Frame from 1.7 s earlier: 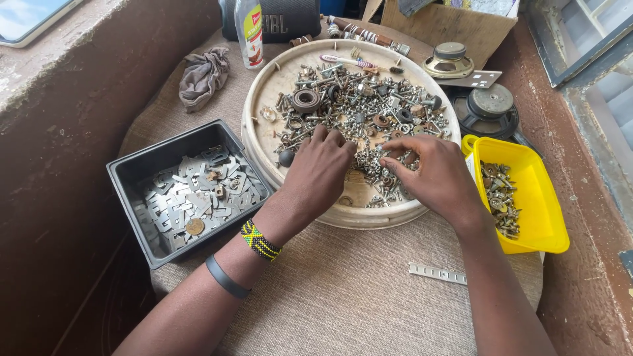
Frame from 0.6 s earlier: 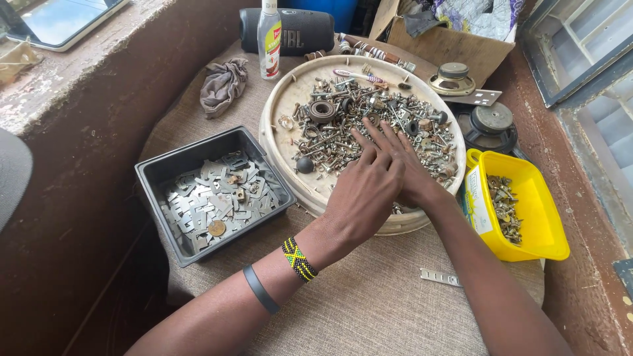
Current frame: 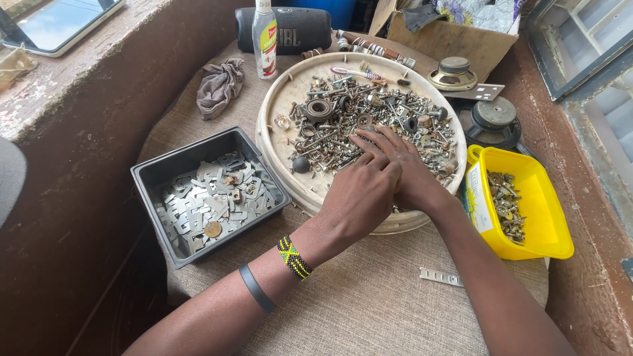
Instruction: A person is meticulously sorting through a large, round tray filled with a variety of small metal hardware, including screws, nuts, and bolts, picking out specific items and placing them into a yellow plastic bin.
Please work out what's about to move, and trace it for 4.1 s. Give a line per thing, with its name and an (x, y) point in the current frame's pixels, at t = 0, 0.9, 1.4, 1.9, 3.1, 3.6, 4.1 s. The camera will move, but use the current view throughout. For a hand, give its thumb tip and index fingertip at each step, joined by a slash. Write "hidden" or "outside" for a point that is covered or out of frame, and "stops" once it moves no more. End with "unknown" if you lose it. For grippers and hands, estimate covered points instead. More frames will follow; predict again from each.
handful of small screws: hidden hidden hidden hidden hidden (360, 132) (371, 148)
left hand: (385, 183)/(391, 176) (374, 179)/(378, 174) (340, 178)/(342, 164) (334, 174)/(337, 157) (317, 145)/(334, 122) (349, 122)/(364, 113) (344, 125)/(376, 138)
right hand: (372, 186)/(352, 141) (367, 182)/(353, 142) (372, 174)/(382, 141) (360, 193)/(378, 145) (367, 172)/(370, 152) (380, 138)/(377, 153) (389, 111)/(366, 126)

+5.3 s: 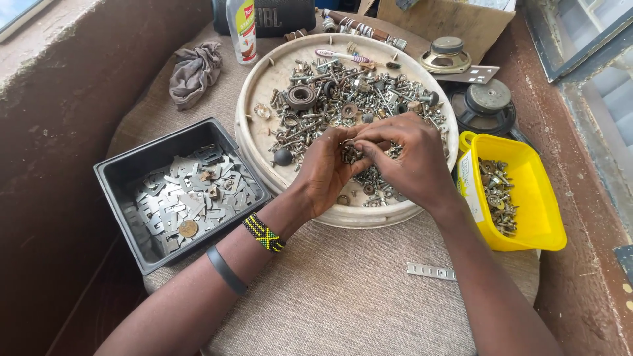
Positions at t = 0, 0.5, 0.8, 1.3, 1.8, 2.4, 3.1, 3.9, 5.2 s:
flat dark metal washer: hidden (367, 126) (364, 131) (523, 162) hidden hidden hidden hidden hidden
left hand: (352, 129)/(374, 126) (357, 145)/(367, 125) (351, 130)/(364, 127) (356, 137)/(365, 130) (337, 124)/(365, 125) (341, 121)/(369, 125) (349, 126)/(376, 130) (353, 128)/(375, 134) (363, 125)/(368, 170)
right hand: (360, 141)/(358, 141) (373, 125)/(365, 116) (374, 130)/(369, 123) (535, 160)/(531, 152) (395, 152)/(387, 142) (374, 150)/(366, 132) (388, 147)/(387, 114) (436, 147)/(452, 101) (361, 148)/(362, 142)

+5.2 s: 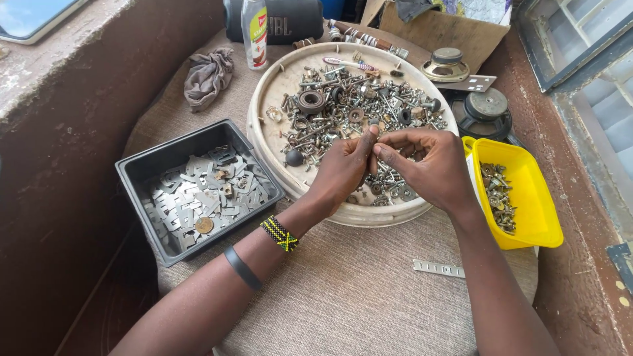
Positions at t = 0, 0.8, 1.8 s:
left hand: (375, 127)/(379, 170) (365, 148)/(378, 128) (352, 128)/(372, 119)
right hand: (375, 147)/(375, 142) (411, 126)/(413, 120) (401, 158)/(398, 141)

